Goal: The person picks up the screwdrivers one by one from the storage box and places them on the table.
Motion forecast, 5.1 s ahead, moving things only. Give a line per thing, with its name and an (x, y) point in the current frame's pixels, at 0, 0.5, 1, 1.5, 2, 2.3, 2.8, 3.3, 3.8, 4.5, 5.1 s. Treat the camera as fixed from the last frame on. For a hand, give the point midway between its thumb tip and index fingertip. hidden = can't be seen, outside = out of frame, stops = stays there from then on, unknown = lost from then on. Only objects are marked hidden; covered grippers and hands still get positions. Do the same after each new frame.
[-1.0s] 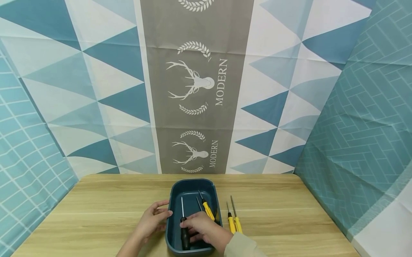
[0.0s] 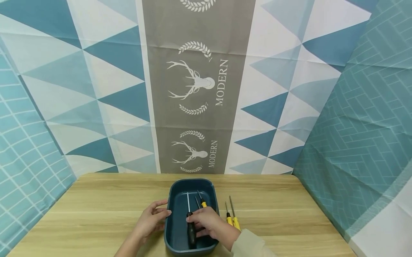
large black-handled screwdriver: (191, 223) (193, 221) (196, 220) (200, 219) (203, 218) (205, 217) (208, 215) (213, 214) (215, 213) (220, 212) (224, 212)
right hand: (183, 221) (187, 217) (190, 217) (193, 215) (197, 213) (198, 213) (202, 211) (206, 209) (208, 209) (214, 209) (217, 209)

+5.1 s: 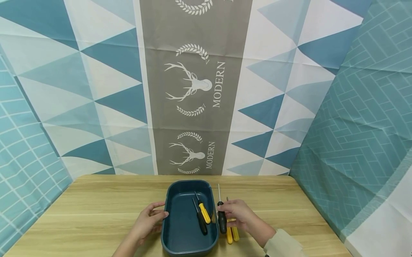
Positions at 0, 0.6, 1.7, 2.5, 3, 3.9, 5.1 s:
large black-handled screwdriver: (221, 213) (224, 213) (233, 214) (240, 215) (242, 217) (244, 219) (243, 221)
right hand: (214, 210) (217, 211) (227, 212) (235, 214) (237, 215) (240, 220) (239, 222)

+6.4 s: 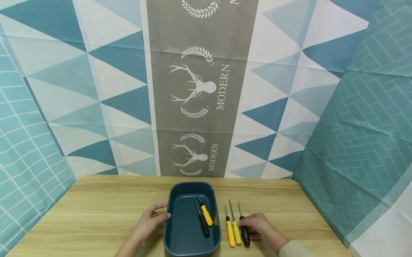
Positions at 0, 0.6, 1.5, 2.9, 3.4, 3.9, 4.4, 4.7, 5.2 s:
large black-handled screwdriver: (243, 225) (242, 223) (241, 227) (237, 225) (239, 242) stops
left hand: (163, 211) (163, 211) (163, 211) (163, 211) (163, 211) (163, 211) (158, 211) (157, 211) (154, 212)
right hand: (239, 225) (238, 225) (238, 227) (238, 223) (237, 217) (232, 212) (220, 209) (217, 209) (214, 209)

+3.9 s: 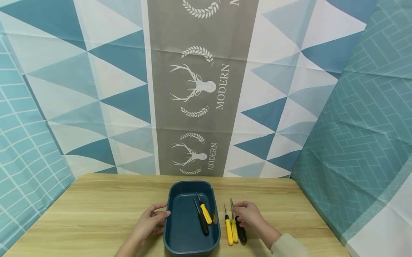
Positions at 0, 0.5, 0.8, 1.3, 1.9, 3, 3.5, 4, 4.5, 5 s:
left hand: (163, 210) (158, 209) (156, 210) (154, 211) (153, 211) (153, 203) (158, 200) (165, 198) (171, 199) (173, 199)
right hand: (231, 210) (219, 208) (217, 208) (213, 208) stops

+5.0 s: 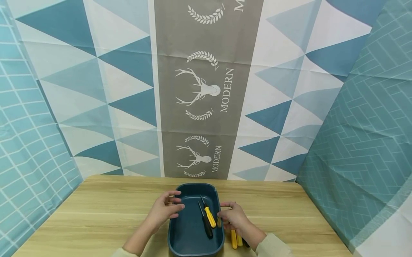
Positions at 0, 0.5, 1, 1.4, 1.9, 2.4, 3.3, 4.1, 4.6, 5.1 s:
left hand: (178, 201) (183, 202) (188, 205) (191, 206) (193, 209) (194, 212) (197, 217) (201, 221) stops

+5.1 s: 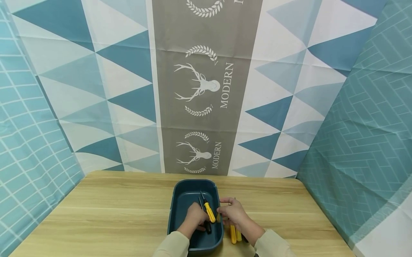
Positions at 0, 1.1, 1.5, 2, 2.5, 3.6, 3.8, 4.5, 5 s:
small black-handled screwdriver: (205, 216) (202, 218) (199, 215) (199, 211) (200, 206) (194, 202) (190, 202) (181, 201) (175, 202)
left hand: (201, 218) (197, 217) (194, 216) (197, 214) (198, 210) (193, 204) (188, 204) (178, 203) (172, 204)

